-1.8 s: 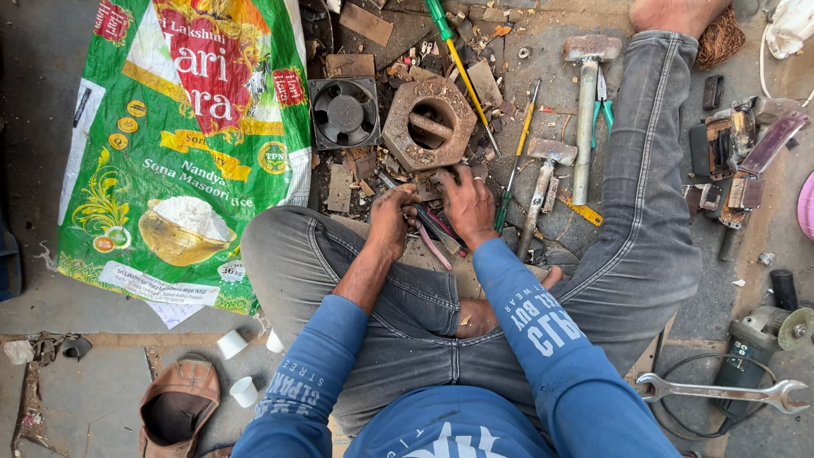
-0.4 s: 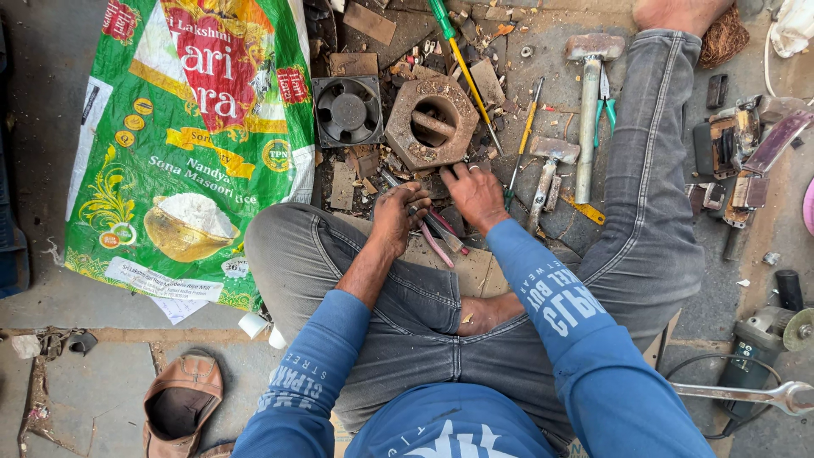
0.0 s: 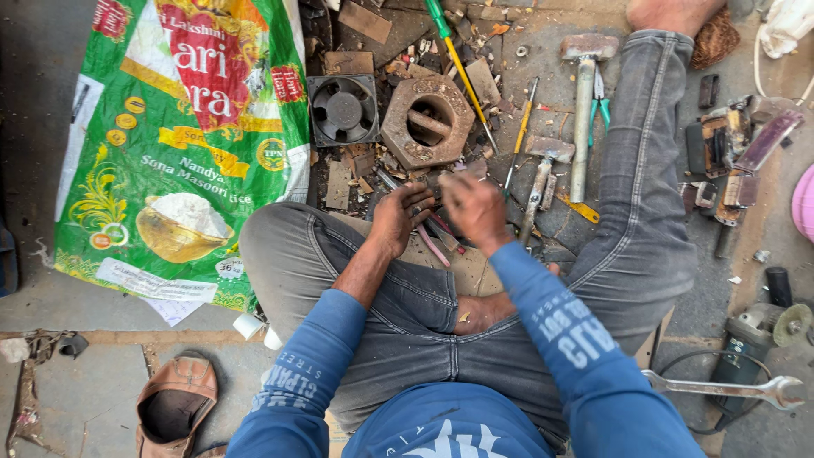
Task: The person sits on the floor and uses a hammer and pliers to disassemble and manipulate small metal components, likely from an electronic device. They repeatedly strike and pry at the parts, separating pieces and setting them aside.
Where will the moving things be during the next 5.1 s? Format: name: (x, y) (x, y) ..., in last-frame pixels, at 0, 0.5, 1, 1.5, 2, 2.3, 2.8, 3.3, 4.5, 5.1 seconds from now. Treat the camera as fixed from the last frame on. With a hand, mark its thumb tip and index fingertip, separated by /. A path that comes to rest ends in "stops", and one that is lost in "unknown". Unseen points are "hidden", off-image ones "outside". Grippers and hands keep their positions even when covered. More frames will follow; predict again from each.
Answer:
handful of dark scrap bits: (415, 207) (410, 206) (410, 206) (416, 206) (410, 207) (411, 205) (409, 207) (412, 207) (416, 207) (382, 200)
left hand: (407, 183)/(423, 185) (403, 189)/(416, 189) (407, 192)/(416, 195) (403, 189)/(423, 194) (405, 191)/(416, 197) (406, 190)/(417, 197) (404, 191)/(416, 196) (405, 191)/(418, 198) (405, 187)/(420, 192) (373, 181)/(383, 186)
right hand: (442, 186)/(440, 180) (479, 163)/(472, 157) (475, 176)/(476, 165) (468, 184)/(459, 180) (465, 185)/(465, 168) (496, 172)/(485, 158) (464, 181)/(470, 162) (476, 186)/(471, 186) (467, 190)/(467, 186) (434, 196)/(427, 179)

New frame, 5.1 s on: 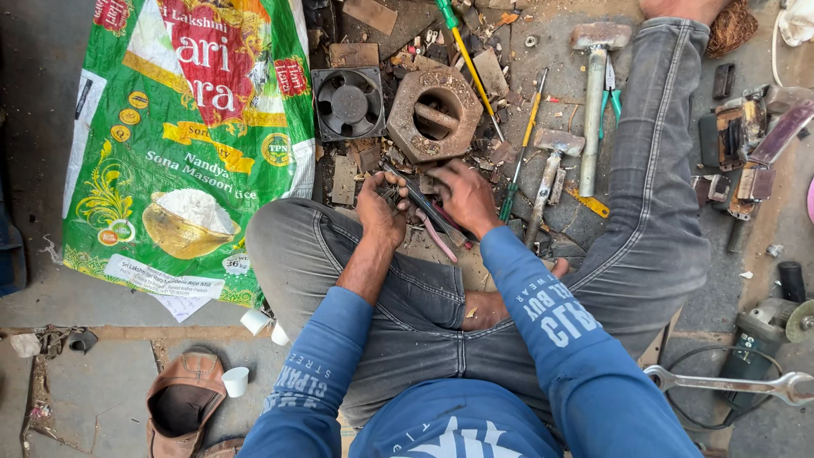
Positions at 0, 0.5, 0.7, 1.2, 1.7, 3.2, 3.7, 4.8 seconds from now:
handful of dark scrap bits: (388, 195) (392, 193) (393, 192) (399, 193) (404, 186) stops
flat brown square plate: hidden hidden hidden (477, 175) (389, 193) stops
left hand: (379, 175)/(389, 180) (380, 173)/(392, 179) (379, 174)/(392, 179) (388, 173)/(403, 179) (382, 168)/(406, 170) stops
right hand: (440, 190)/(433, 173) (449, 200)/(443, 174) (463, 173)/(452, 163) (486, 173)/(480, 163) (449, 197)/(455, 178) (477, 171)/(476, 154) (478, 154)/(486, 136) (491, 168)/(475, 151)

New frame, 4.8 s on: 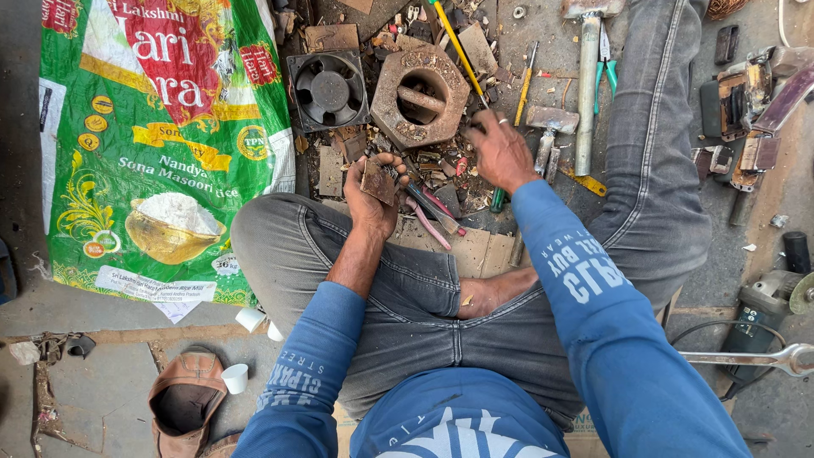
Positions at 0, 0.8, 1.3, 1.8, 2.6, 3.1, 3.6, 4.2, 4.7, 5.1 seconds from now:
handful of dark scrap bits: (389, 173) (390, 173) (390, 170) (384, 169) (478, 157) outside hidden hidden hidden hidden
small tan scrap piece: (427, 155) (427, 155) (425, 159) (457, 153) (465, 157) outside hidden hidden hidden hidden
left hand: (361, 160)/(389, 159) (362, 158)/(390, 157) (361, 158)/(389, 155) (354, 159)/(382, 154) (438, 145)/(457, 124) outside outside (371, 149)/(372, 123) (362, 148)/(365, 140) (362, 144)/(364, 140)
right hand: (483, 149)/(466, 132) (442, 186)/(440, 151) (440, 193)/(429, 156) (448, 162)/(449, 147) (517, 140)/(490, 117) outside outside (501, 138)/(501, 125) (458, 175)/(452, 161) (438, 176)/(430, 162)

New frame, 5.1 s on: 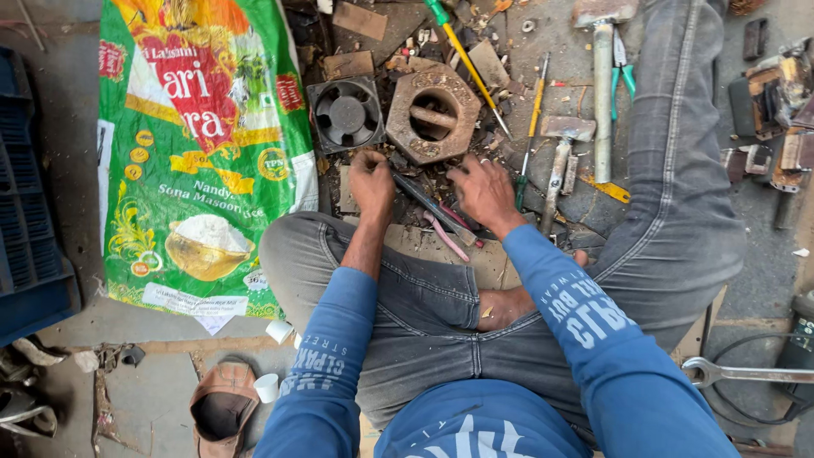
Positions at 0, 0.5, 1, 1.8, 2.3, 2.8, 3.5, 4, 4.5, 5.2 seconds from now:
handful of yellow and brown scraps: hidden hidden hidden hidden hidden hidden (408, 174) (440, 163) outside hidden
left hand: (380, 163)/(382, 159) (389, 169)/(384, 156) (400, 194)/(399, 177) (406, 180)/(398, 161) (401, 175)/(403, 166) (423, 184)/(427, 175) (409, 165)/(420, 159) (420, 137)/(438, 132) outside outside
right hand: (457, 190)/(449, 176) (432, 189)/(433, 185) (446, 195)/(443, 183) (438, 185)/(435, 174) (495, 183)/(491, 163) (465, 192)/(446, 166) (462, 174)/(457, 167) (512, 146)/(504, 128) (502, 178)/(497, 165) (499, 181)/(510, 155)

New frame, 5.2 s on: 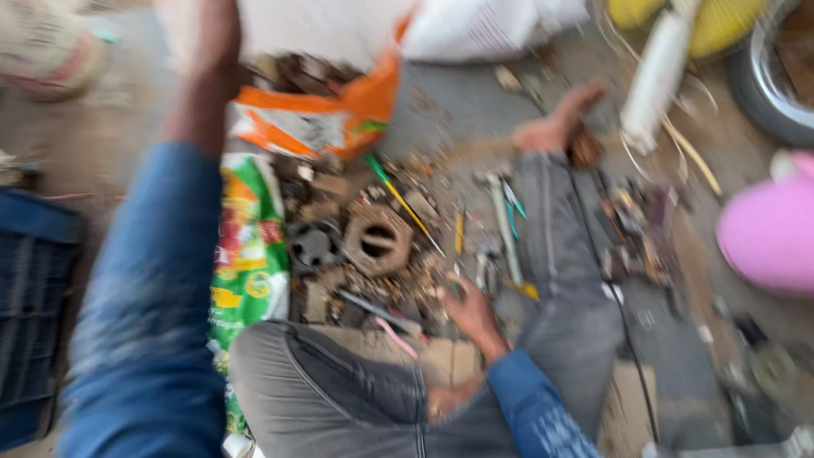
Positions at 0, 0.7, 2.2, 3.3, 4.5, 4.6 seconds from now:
small rectangular coil bobbin: hidden (551, 244) (392, 288) (396, 288) stops
left hand: outside (379, 291)/(379, 275) (381, 288)/(381, 269) (389, 303)/(393, 280) (398, 303)/(395, 280) (398, 305)/(396, 284)
right hand: (441, 296)/(448, 276) (536, 250)/(530, 238) (409, 280)/(397, 289) (408, 294)/(402, 287) (418, 292)/(417, 272) (411, 296)/(411, 274)

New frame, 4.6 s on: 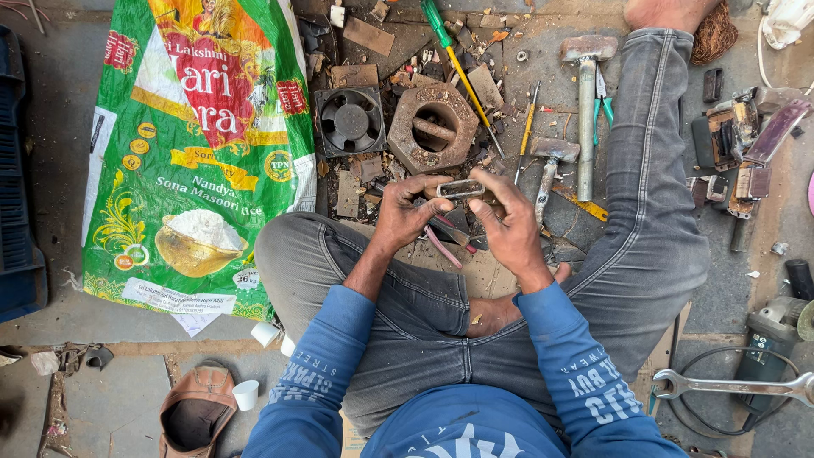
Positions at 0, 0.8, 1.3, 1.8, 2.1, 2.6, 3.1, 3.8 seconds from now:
small rectangular coil bobbin: (460, 190) (459, 197) (449, 199) (456, 193) (453, 190) (443, 182) hidden hidden
left hand: (452, 207)/(449, 181) (449, 208)/(456, 191) (439, 195)/(444, 170) (440, 197)/(456, 186) (441, 195)/(456, 196) (442, 194)/(451, 181) (421, 181)/(428, 168) (411, 160)/(428, 170)
right hand: (474, 201)/(476, 173) (474, 199)/(461, 188) (473, 197)/(458, 213) (479, 198)/(458, 206) (473, 199)/(455, 201) (474, 219)/(468, 210) (567, 188)/(567, 190) (565, 180)/(565, 175)

